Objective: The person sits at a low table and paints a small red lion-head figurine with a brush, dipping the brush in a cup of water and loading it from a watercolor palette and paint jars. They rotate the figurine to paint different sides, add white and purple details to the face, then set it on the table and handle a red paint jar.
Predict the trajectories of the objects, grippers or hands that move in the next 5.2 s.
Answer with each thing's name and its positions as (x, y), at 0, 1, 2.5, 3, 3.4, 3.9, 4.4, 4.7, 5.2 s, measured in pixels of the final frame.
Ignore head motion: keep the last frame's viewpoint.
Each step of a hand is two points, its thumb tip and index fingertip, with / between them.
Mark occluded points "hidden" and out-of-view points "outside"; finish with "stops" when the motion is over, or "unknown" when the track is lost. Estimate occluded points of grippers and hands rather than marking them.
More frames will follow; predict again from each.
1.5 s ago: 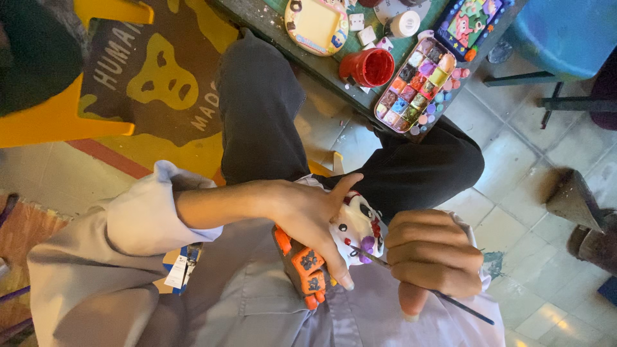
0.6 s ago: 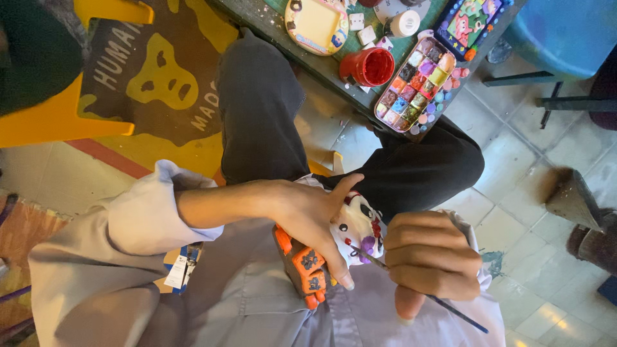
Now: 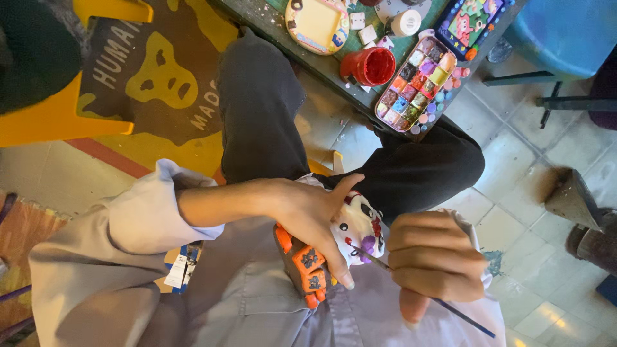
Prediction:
red lion-head figurine: (337, 239) (338, 239) (339, 238) (338, 237) (364, 170) (357, 140) stops
thin paintbrush: (422, 290) (420, 283) (422, 275) (418, 278) (501, 254) (445, 209) (444, 197) (445, 199) (445, 219)
left hand: (337, 286)/(346, 171) (338, 285)/(348, 172) (331, 278)/(351, 179) (332, 278)/(352, 177) (379, 218)/(332, 93) (388, 190)/(290, 96) (392, 188)/(295, 95) (391, 188)/(294, 93) (385, 187)/(289, 96)
right hand: (415, 327)/(398, 271) (419, 319)/(398, 266) (428, 308)/(400, 262) (424, 315)/(397, 266) (553, 283)/(511, 251) (477, 220)/(449, 204) (474, 204)/(444, 193) (481, 208)/(450, 195) (473, 240)/(449, 217)

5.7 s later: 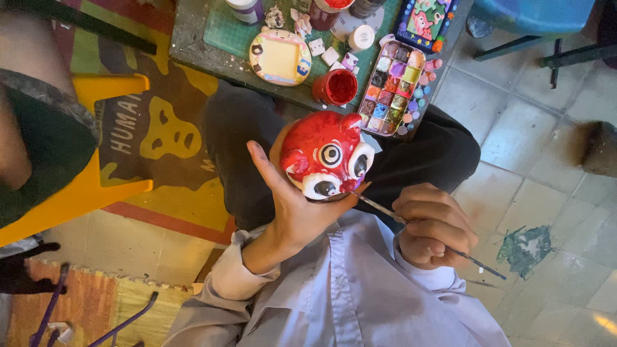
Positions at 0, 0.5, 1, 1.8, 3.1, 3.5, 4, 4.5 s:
thin paintbrush: (429, 235) (429, 232) (428, 228) (427, 225) (423, 224) (426, 224) (423, 228) (417, 238)
left hand: (360, 184)/(250, 145) (360, 182)/(252, 137) stops
right hand: (436, 254)/(414, 221) (436, 249)/(417, 218) (431, 240)/(414, 212) (435, 242)/(415, 212) (425, 236)/(411, 206) (431, 238)/(415, 208) (427, 245)/(413, 213) (415, 262)/(410, 227)

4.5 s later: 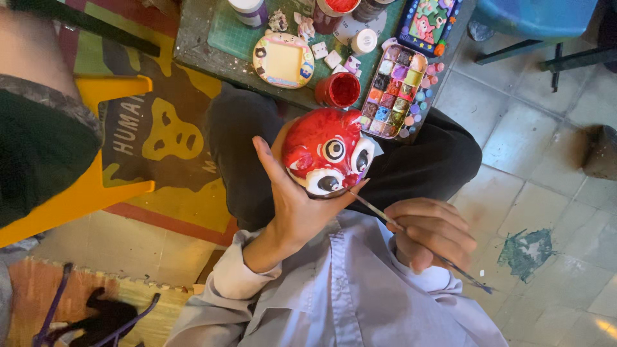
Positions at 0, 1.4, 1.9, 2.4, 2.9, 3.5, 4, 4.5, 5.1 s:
red lion-head figurine: (328, 153) (327, 153) (326, 154) (332, 160) (334, 172) stops
thin paintbrush: (420, 241) (421, 240) (421, 239) (427, 256) (419, 262) (420, 259) stops
left hand: (360, 180)/(256, 137) (359, 180)/(256, 136) (358, 182)/(251, 138) (363, 205)/(260, 123) (359, 223)/(263, 139) (358, 225)/(265, 141) (360, 225)/(265, 146) (359, 223)/(260, 138) (357, 223)/(261, 137)
right hand: (419, 266)/(413, 230) (414, 259)/(412, 223) (418, 261)/(410, 225) (460, 285)/(426, 244) (438, 295)/(411, 247) (432, 292)/(406, 244) (434, 292)/(404, 244) (435, 286)/(406, 241) (439, 299)/(411, 248)

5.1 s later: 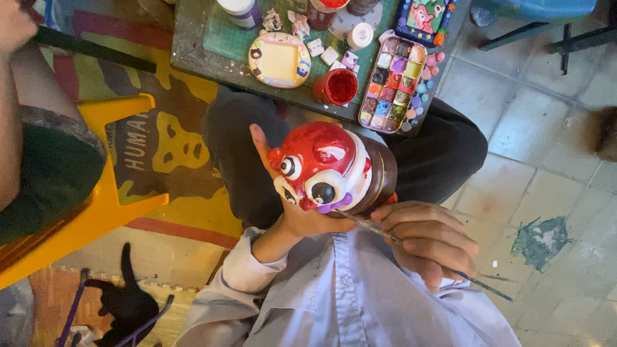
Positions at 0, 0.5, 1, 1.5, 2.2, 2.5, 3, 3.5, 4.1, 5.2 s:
red lion-head figurine: (333, 170) (333, 169) (333, 168) (334, 168) (336, 145) (330, 139) (324, 136) (325, 132) (316, 140) (184, 47)
thin paintbrush: (424, 254) (425, 248) (427, 244) (432, 244) (451, 163) (441, 161) (429, 158) (393, 161) (389, 166) (434, 118)
left hand: (359, 222)/(258, 139) (356, 220)/(257, 134) (365, 222)/(261, 139) (366, 219)/(260, 139) (362, 173)/(276, 84) (358, 163)/(269, 84) (347, 162)/(269, 86) (352, 164)/(263, 84) (331, 171)/(247, 91) (235, 71)/(126, 34)
right hand: (444, 298)/(414, 246) (435, 283)/(408, 234) (435, 281)/(409, 230) (444, 279)/(418, 229) (481, 181)/(463, 165) (448, 163)/(437, 151) (428, 159)/(420, 145) (390, 168)/(380, 146) (387, 182)/(381, 158) (423, 110)/(435, 110)

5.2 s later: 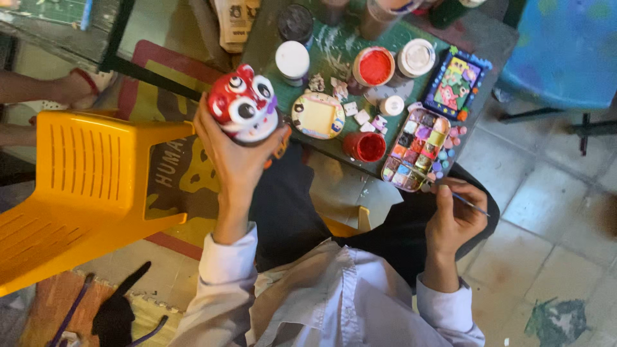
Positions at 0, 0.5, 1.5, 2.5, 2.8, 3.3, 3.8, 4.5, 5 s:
red lion-head figurine: (246, 109) (221, 81) (252, 92) stops
thin paintbrush: (453, 195) (451, 164) outside outside outside outside outside outside outside
left hand: (282, 131)/(204, 96) (252, 102)/(180, 70) (277, 112)/(222, 72) (354, 172)/(353, 119) (356, 168)/(358, 126) (360, 165)/(365, 125) (360, 166)/(365, 128) (342, 159)/(352, 123) (268, 128)/(223, 80)
right hand: (443, 186)/(455, 188) (451, 166)/(455, 167) outside outside outside outside outside outside outside

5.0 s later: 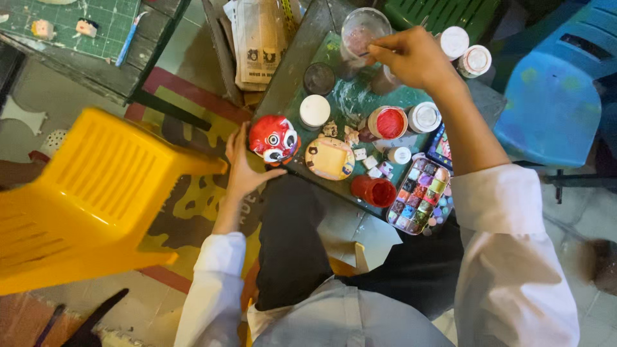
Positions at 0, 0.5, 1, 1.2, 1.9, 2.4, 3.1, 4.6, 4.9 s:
red lion-head figurine: (275, 140) (272, 134) (273, 171) (315, 196) (334, 217) (313, 211) (332, 222) (314, 212) (313, 214)
thin paintbrush: (376, 51) (379, 39) (375, 30) (378, 44) (385, 39) (378, 47) (378, 51) (384, 46) (389, 49)
left hand: (283, 173)/(246, 127) (287, 158)/(259, 125) (265, 213)/(266, 154) (314, 241)/(308, 175) (317, 217)/(292, 197) (320, 240)/(274, 181) (317, 265)/(327, 210) (316, 255)/(309, 200) (317, 256)/(311, 202)
right hand: (377, 53)/(375, 57) (384, 34)/(383, 35) (377, 21)/(375, 26) (373, 41)/(373, 38) (390, 30)/(391, 28) (375, 45)/(374, 50) (377, 42)/(377, 45) (387, 39)/(387, 41) (387, 37)/(393, 34)

